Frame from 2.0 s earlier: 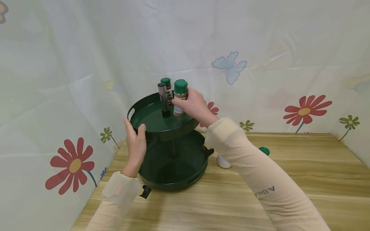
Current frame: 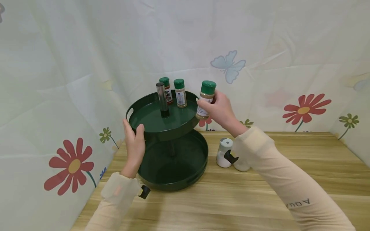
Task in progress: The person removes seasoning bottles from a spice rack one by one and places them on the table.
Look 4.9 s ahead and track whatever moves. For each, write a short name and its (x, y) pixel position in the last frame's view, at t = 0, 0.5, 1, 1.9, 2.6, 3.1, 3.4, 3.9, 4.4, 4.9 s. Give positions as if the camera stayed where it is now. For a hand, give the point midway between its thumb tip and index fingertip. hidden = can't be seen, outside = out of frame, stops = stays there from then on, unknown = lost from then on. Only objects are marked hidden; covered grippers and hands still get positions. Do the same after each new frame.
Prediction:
green-capped spice bottle with brown seasoning: (205, 100) (212, 106) (218, 114) (228, 131) (236, 141) (241, 147) (245, 150) (249, 153) (255, 159) (261, 163)
right hand: (203, 100) (210, 106) (216, 113) (225, 131) (233, 142) (237, 147) (241, 148) (244, 153) (250, 157) (256, 160)

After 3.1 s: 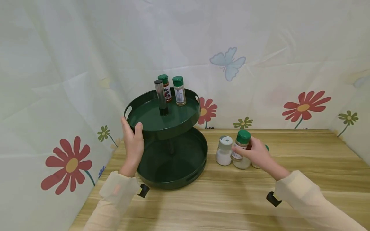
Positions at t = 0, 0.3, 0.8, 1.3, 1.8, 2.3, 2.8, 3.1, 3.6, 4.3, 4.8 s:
green-capped spice bottle with brown seasoning: (241, 145) (245, 148) (249, 152) (255, 157) (261, 161) (268, 163) (272, 163) (273, 161) (274, 158) stops
right hand: (237, 146) (240, 147) (244, 151) (250, 155) (256, 159) (262, 161) (267, 161) (268, 160) (269, 158) stops

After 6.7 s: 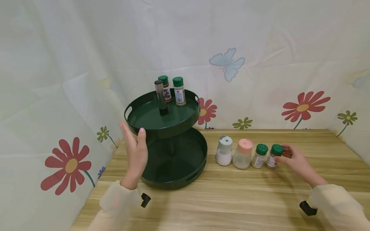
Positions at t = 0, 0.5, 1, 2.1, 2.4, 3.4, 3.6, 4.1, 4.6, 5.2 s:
left hand: (136, 124) (146, 134) (149, 134) (140, 127) (138, 124) (131, 120) (131, 122) (147, 133) (145, 130) (138, 125)
right hand: (276, 150) (280, 147) (282, 145) (284, 145) (284, 145) (285, 147) stops

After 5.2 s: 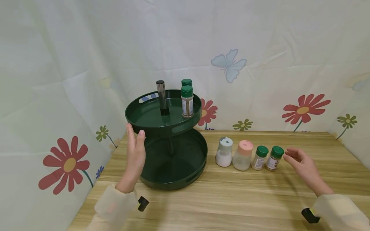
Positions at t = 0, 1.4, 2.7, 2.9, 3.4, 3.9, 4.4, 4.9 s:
right hand: (285, 151) (287, 152) (284, 151) (284, 151) (284, 150) (284, 148) (280, 142) (267, 136)

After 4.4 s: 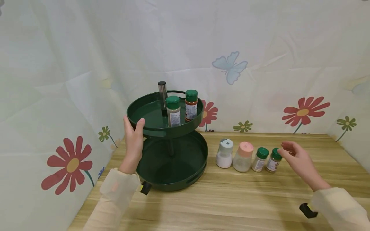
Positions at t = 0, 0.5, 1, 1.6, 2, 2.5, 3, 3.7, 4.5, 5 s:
right hand: (280, 144) (267, 138) (249, 131) (235, 121) (229, 117) (222, 114) (214, 110) (206, 104) (198, 101) (193, 102)

